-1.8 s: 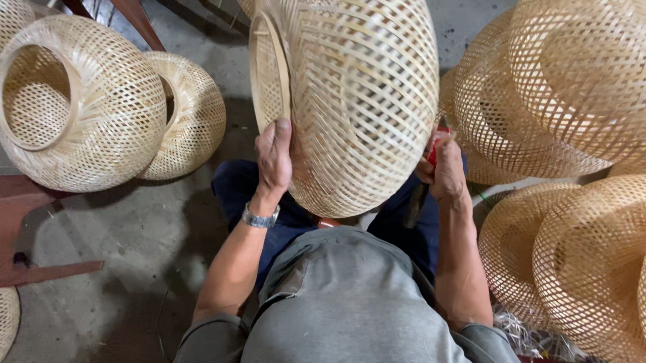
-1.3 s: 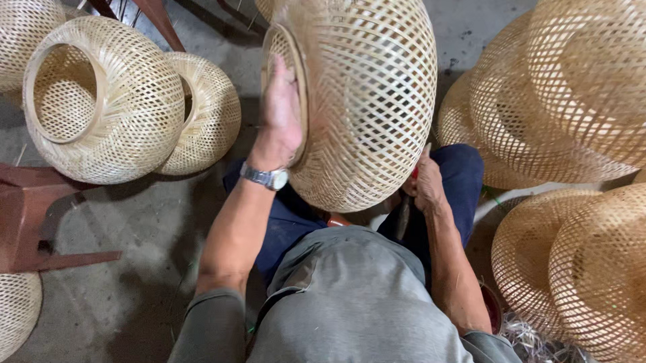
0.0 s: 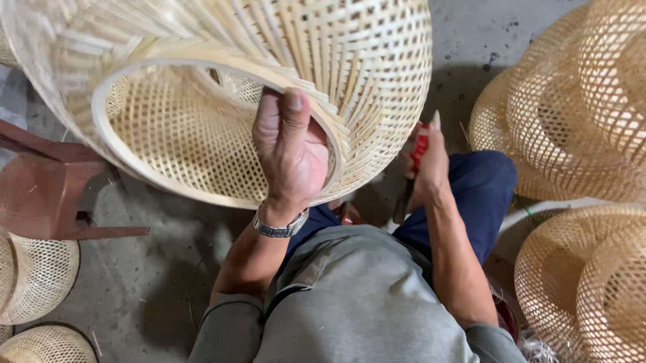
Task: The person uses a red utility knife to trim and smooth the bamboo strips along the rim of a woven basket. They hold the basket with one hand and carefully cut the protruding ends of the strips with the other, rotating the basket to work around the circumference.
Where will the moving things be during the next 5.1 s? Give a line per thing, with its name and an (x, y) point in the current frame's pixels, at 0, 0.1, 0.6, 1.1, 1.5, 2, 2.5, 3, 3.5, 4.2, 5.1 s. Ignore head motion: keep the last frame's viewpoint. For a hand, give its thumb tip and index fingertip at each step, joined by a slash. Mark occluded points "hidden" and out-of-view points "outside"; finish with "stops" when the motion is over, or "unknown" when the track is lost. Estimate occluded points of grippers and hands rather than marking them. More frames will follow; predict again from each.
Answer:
woven bamboo basket: (222, 71) (215, 68) (206, 54) (206, 55) (206, 57) (228, 59) (251, 65) (248, 55) (261, 73) (265, 76) (244, 91)
red utility knife: (416, 161) (429, 166) (391, 124) (368, 103) (396, 130) hidden hidden hidden (477, 154) (526, 155) (481, 157)
left hand: (291, 101)/(301, 77) (279, 94)/(290, 77) (302, 88)/(305, 71) (302, 93)/(306, 77) (297, 93)/(302, 76) (307, 99)/(315, 92) (335, 95)/(348, 87) (297, 109)/(309, 105) (298, 127)/(312, 123) (305, 133)/(322, 127) (318, 132)/(299, 90)
right hand: (435, 127)/(410, 129) (447, 131)/(423, 119) (373, 132)/(395, 71) (358, 121)/(367, 63) (350, 116)/(349, 68) (462, 53)/(471, 6) (478, 91)/(480, 49) (507, 107)/(507, 80) (447, 153)/(462, 92) (418, 157)/(379, 123) (425, 145)/(439, 105)

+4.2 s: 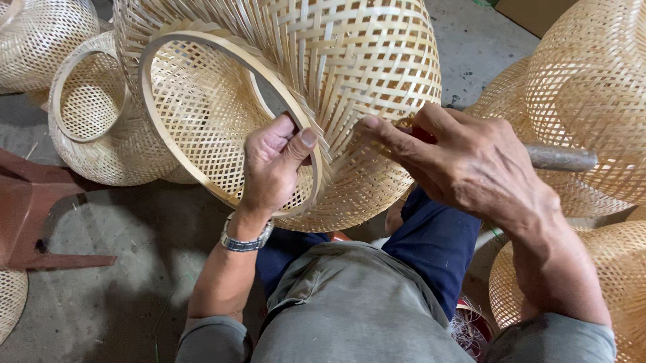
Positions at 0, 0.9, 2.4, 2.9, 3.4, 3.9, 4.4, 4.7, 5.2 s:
woven bamboo basket: (278, 86) (258, 98) (254, 104) (256, 103) (263, 99) (258, 101) (248, 102) (244, 103) (253, 103)
red utility knife: (485, 146) (451, 154) (434, 158) (435, 157) (436, 150) (434, 149) (414, 175) (409, 176) (400, 190)
left hand: (310, 132)/(322, 131) (322, 131)/(305, 98) (320, 138)/(302, 107) (342, 141)/(315, 103) (322, 143)/(309, 95) (336, 143)/(306, 100) (347, 141)/(321, 102) (350, 144)/(322, 111) (341, 144)/(307, 106)
right hand: (401, 157)/(371, 124) (407, 146)/(416, 114) (393, 147)/(418, 107) (393, 142)/(418, 105) (394, 133)/(418, 97) (397, 132)/(419, 95) (375, 152)/(398, 118) (377, 150)/(401, 119) (365, 173)/(378, 139)

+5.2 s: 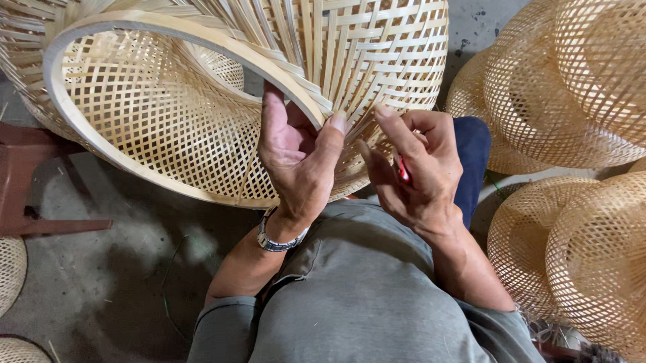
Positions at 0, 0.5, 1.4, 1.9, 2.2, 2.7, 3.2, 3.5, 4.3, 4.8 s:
woven bamboo basket: (222, 66) (223, 67) (226, 61) (231, 60) (237, 58) (241, 60) (241, 57) (243, 58) (260, 66) (181, 24)
red utility knife: (406, 171) (394, 172) (398, 170) (401, 182) (404, 179) (436, 163) (431, 162) (438, 155) (480, 108) (417, 123)
left hand: (336, 116)/(293, 67) (336, 115)/(314, 85) (337, 122)/(302, 73) (343, 123)/(310, 77) (345, 129)/(319, 82) (347, 133)/(319, 74) (350, 134)/(319, 67) (359, 138)/(328, 75) (343, 95)/(330, 103) (353, 90)/(346, 62)
right hand: (364, 149)/(382, 111) (360, 162)/(356, 117) (367, 162)/(356, 116) (371, 172)/(367, 136) (370, 174)/(361, 130) (380, 162)/(369, 124) (381, 167)/(361, 123) (376, 161)/(358, 128) (412, 146)/(480, 29) (364, 138)/(421, 52)

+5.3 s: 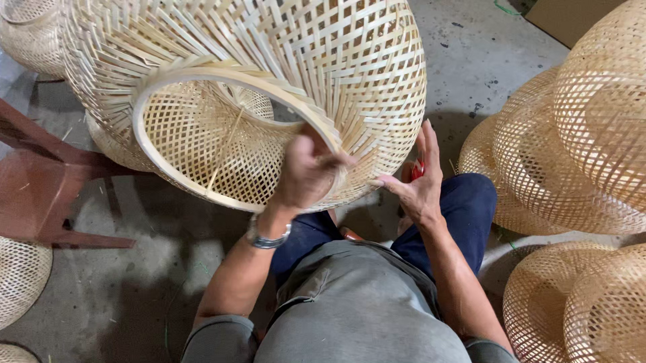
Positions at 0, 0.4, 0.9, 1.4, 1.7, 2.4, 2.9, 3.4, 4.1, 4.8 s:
woven bamboo basket: (247, 81) (267, 86) (235, 87) (238, 95) (236, 94) (237, 104) (239, 104) (254, 106) (281, 123) (282, 124)
red utility knife: (417, 173) (416, 179) (410, 203) (393, 192) (443, 169) (426, 144) (424, 142) (431, 185) (458, 160) (443, 175)
left hand: (341, 148)/(338, 120) (263, 52)/(261, 35) (264, 76)/(250, 51) (255, 91)/(245, 70) (241, 92)/(230, 73) (341, 155)/(318, 117) (351, 167)/(340, 135) (343, 175)/(331, 131) (349, 191)/(344, 145) (351, 191)/(344, 146)
right hand: (377, 179)/(427, 121) (377, 183)/(419, 130) (383, 198)/(384, 153) (365, 191)/(369, 129) (402, 159)/(443, 111) (381, 152)/(419, 89) (380, 146)/(419, 86) (385, 171)/(396, 152) (397, 168)/(402, 181) (379, 174)/(395, 185)

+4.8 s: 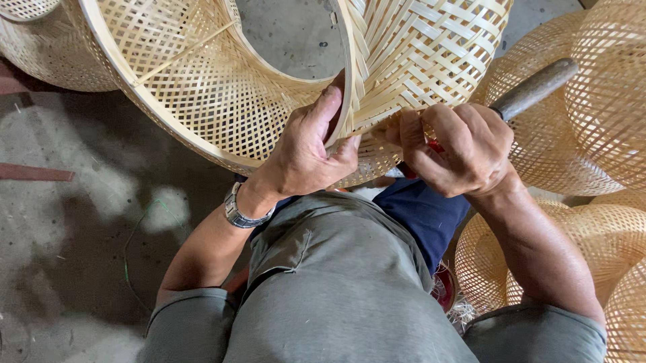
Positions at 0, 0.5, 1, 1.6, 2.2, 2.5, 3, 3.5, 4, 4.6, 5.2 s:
woven bamboo basket: (283, 35) (293, 38) (301, 38) (292, 37) (284, 33) (258, 20) (252, 11) (253, 14) (252, 15) (251, 14) (256, 16)
red utility knife: (474, 123) (460, 141) (448, 160) (442, 173) (473, 181) (449, 188) (420, 178) (418, 175) (417, 196) (409, 165) (441, 167)
left hand: (357, 135)/(359, 76) (353, 145)/(360, 85) (354, 152)/(370, 102) (368, 138)/(374, 115) (378, 135)/(378, 118) (380, 131)/(381, 117) (377, 130)/(379, 109) (378, 132)/(381, 116) (377, 135)/(380, 118) (371, 130)/(372, 119) (363, 136)/(369, 119)
right hand: (396, 117)/(415, 131) (384, 144)/(394, 128) (403, 158)/(387, 139) (390, 170)/(398, 130) (467, 171)/(454, 138) (441, 170)/(424, 168) (408, 146)/(404, 161) (403, 142)/(401, 160) (407, 145)/(394, 166) (395, 152)/(396, 163) (404, 153)/(393, 113)

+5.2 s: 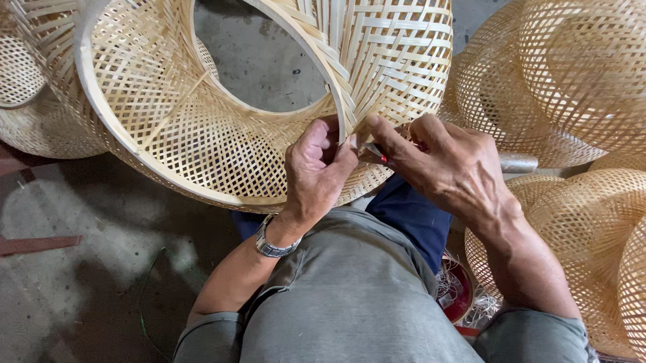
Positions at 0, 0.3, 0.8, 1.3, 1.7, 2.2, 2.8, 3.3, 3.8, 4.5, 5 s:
woven bamboo basket: (234, 58) (237, 60) (240, 59) (233, 61) (238, 60) (236, 61) (229, 50) (226, 48) (221, 48) (261, 41) hidden
red utility knife: (429, 159) (433, 156) (427, 150) (425, 154) (434, 155) (429, 155) (427, 151) (428, 143) (426, 141) (470, 116) (463, 149)
left hand: (352, 146)/(353, 129) (353, 146)/(355, 129) (356, 147)/(357, 131) (351, 149)/(352, 133) (350, 153)/(352, 134) (351, 153)/(354, 134) (351, 150)/(352, 133) (345, 158)/(347, 143) (345, 155)/(345, 140) outside unknown
right hand: (393, 153)/(375, 119) (390, 154)/(377, 117) (376, 160)/(377, 127) (380, 158)/(377, 122) (383, 161)/(374, 120) (385, 163)/(376, 121) (383, 160)/(379, 127) (381, 150)/(403, 102) (390, 147)/(405, 110) (434, 130)/(450, 52) (406, 135)/(441, 100)

